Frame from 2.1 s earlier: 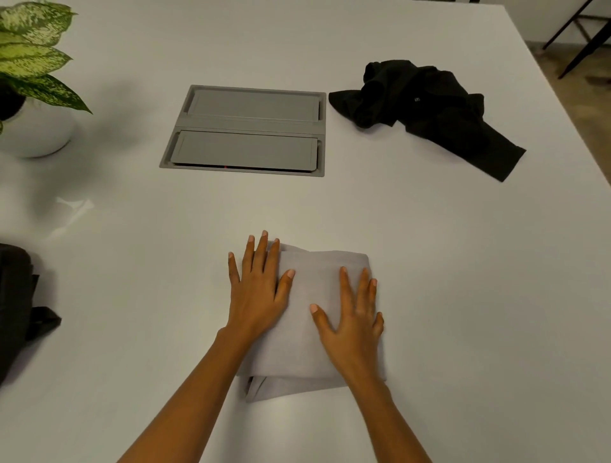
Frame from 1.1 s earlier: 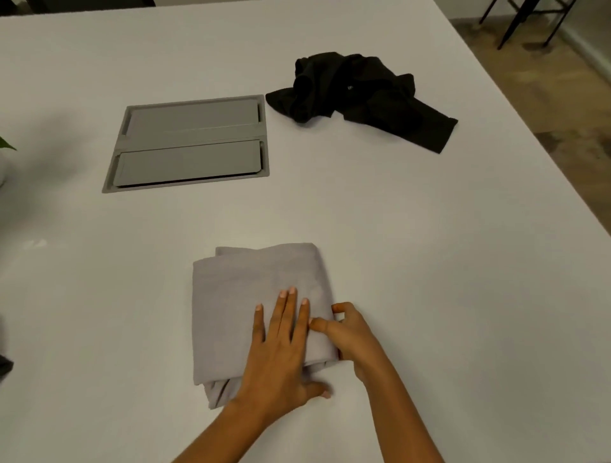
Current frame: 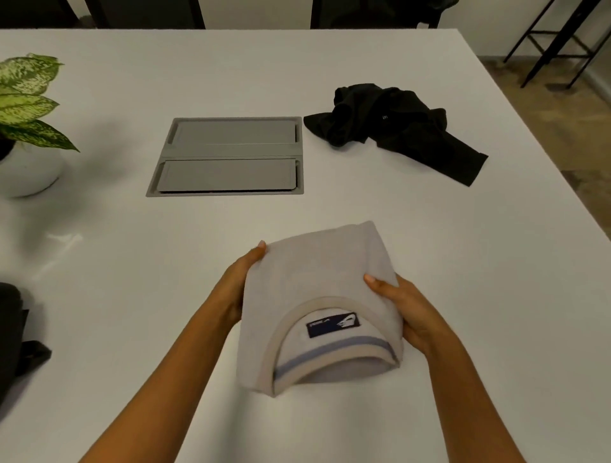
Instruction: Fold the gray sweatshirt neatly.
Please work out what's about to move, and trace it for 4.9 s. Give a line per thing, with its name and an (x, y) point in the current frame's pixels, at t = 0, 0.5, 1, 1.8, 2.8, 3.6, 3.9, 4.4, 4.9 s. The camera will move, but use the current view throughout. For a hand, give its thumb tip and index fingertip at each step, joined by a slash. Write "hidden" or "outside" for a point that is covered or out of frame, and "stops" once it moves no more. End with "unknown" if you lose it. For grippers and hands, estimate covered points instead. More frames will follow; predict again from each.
gray sweatshirt: (320, 301) (327, 314) (333, 321) (331, 321) (335, 317) (331, 316) (300, 280) (217, 180) (194, 148)
left hand: (270, 248)/(277, 263) (278, 296)/(286, 308) (282, 316)/(270, 310) (272, 257)/(266, 256) (323, 291)/(286, 268) (303, 292)/(289, 300) (271, 261)/(264, 268) (191, 163)/(185, 179) (162, 135)/(153, 138)
right hand: (362, 285)/(360, 279) (381, 301)/(385, 311) (389, 322)/(397, 312) (389, 257)/(390, 266) (354, 282)/(381, 267) (352, 297)/(358, 303) (322, 257)/(328, 263) (240, 156)/(248, 161) (219, 138)/(223, 135)

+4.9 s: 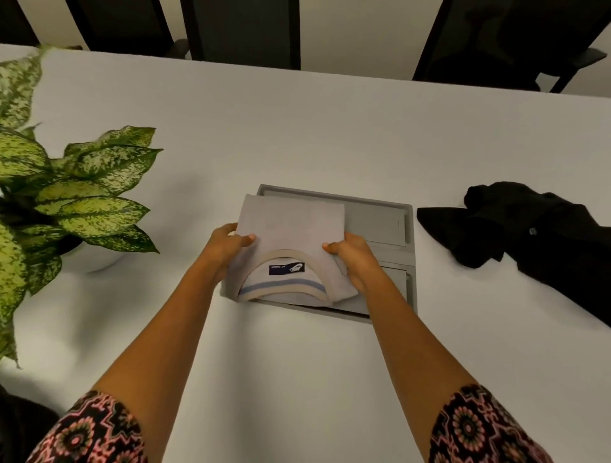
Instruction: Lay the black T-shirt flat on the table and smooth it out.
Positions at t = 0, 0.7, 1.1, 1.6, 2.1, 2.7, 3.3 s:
gray sweatshirt: (288, 248) (298, 261) stops
black T-shirt: (539, 239) (539, 239) (539, 239) (550, 249) (547, 344) outside outside
left hand: (255, 233)/(241, 227) (388, 258)/(382, 220) (477, 284)/(484, 252) (498, 315)/(499, 281) (488, 460)/(464, 436) outside outside
right hand: (324, 248)/(326, 239) (456, 270)/(462, 253) (564, 304)/(559, 280) (595, 342)/(590, 310) outside outside outside

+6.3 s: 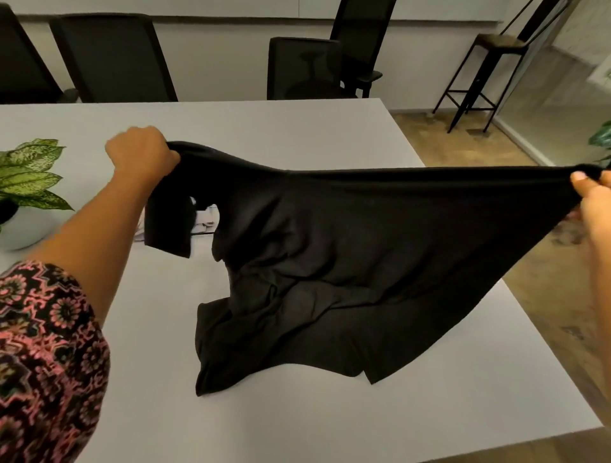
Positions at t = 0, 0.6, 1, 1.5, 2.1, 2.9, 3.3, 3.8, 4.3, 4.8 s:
black T-shirt: (344, 263) (339, 269) (337, 279) (318, 300) (319, 307) (312, 320) (306, 332) stops
left hand: (167, 154)/(157, 160) (293, 173)/(285, 145) (297, 285)/(282, 265) (261, 316)/(240, 286) (208, 364)/(202, 368) outside (230, 380)/(204, 357) (249, 374)/(235, 346) (210, 402)/(197, 369) (246, 378)/(230, 351)
right hand: (574, 181)/(573, 189) (442, 212)/(465, 188) (339, 310)/(347, 286) (404, 372)/(413, 329) (288, 383)/(297, 348) (238, 415)/(251, 413) (347, 379)/(351, 359) (441, 374)/(464, 366) (396, 355)/(399, 339) (433, 373)/(443, 353)

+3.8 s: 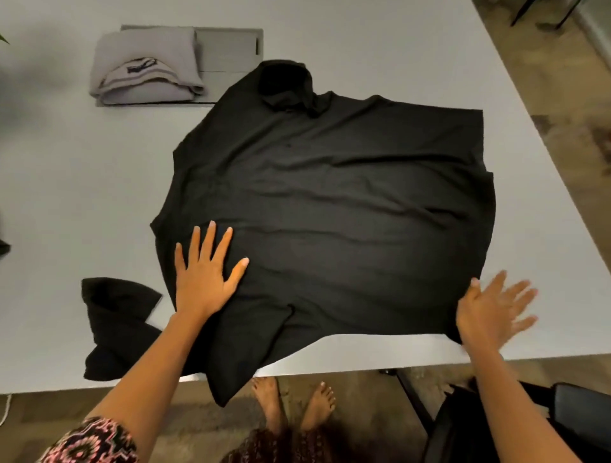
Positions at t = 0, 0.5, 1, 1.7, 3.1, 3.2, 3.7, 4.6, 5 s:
left hand: (243, 261)/(227, 231) (196, 285)/(183, 251) (239, 265)/(222, 236) (232, 292)/(211, 257) (255, 149)/(236, 131) (268, 140)/(250, 122) (289, 93)/(260, 71) (273, 81)/(253, 69) (275, 108)/(256, 92)
right hand: (471, 281)/(500, 275) (423, 254)/(428, 238) (462, 279)/(477, 260) (382, 259)/(398, 238) (377, 147)/(388, 138) (378, 141)/(389, 132) (380, 119)/(396, 104) (384, 117)/(401, 103) (385, 116)/(401, 106)

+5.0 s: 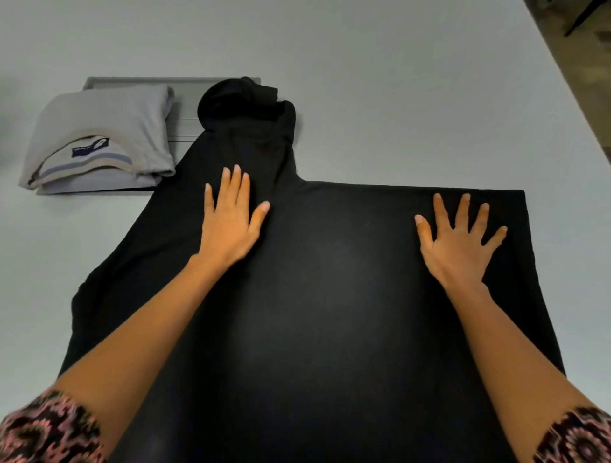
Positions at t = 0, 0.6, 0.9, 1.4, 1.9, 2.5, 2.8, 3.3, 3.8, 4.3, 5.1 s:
black T-shirt: (320, 320) (320, 320) (320, 320) (320, 320) (320, 320) (320, 320) (311, 353) (304, 383) (275, 421) stops
left hand: (262, 208)/(241, 180) (132, 385)/(114, 341) (97, 439)/(79, 390) (64, 456)/(34, 413) outside (58, 396)/(37, 361) (42, 326)/(34, 315) (44, 300)/(35, 294) (108, 322)/(89, 288) (121, 364)/(86, 320) outside/(110, 422)
right hand: (420, 220)/(442, 199) (251, 390)/(275, 348) outside/(213, 409) outside outside outside/(496, 458) outside/(496, 457) outside/(493, 455) (209, 435)/(236, 384) (178, 445)/(207, 388) outside

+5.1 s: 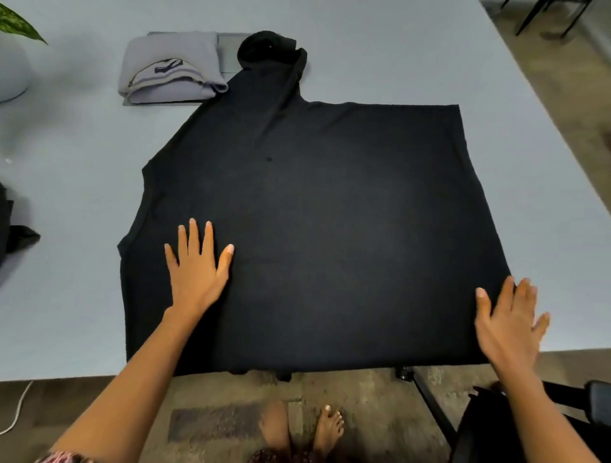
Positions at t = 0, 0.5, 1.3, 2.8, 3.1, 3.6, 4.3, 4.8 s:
black T-shirt: (310, 229) (310, 229) (318, 233) (312, 230) (311, 203) (319, 184) (319, 184) (321, 199)
left hand: (228, 246)/(205, 226) (306, 292)/(292, 261) (327, 413)/(342, 406) outside outside/(23, 162) (186, 157)/(176, 170) (148, 231)/(138, 247) (138, 250)/(124, 268)
right hand: (485, 292)/(515, 283) (445, 303)/(471, 286) (435, 356)/(436, 357) (497, 298)/(506, 293) (481, 223)/(489, 222) (447, 184)/(447, 182) (492, 243)/(504, 248) (512, 261)/(526, 253)

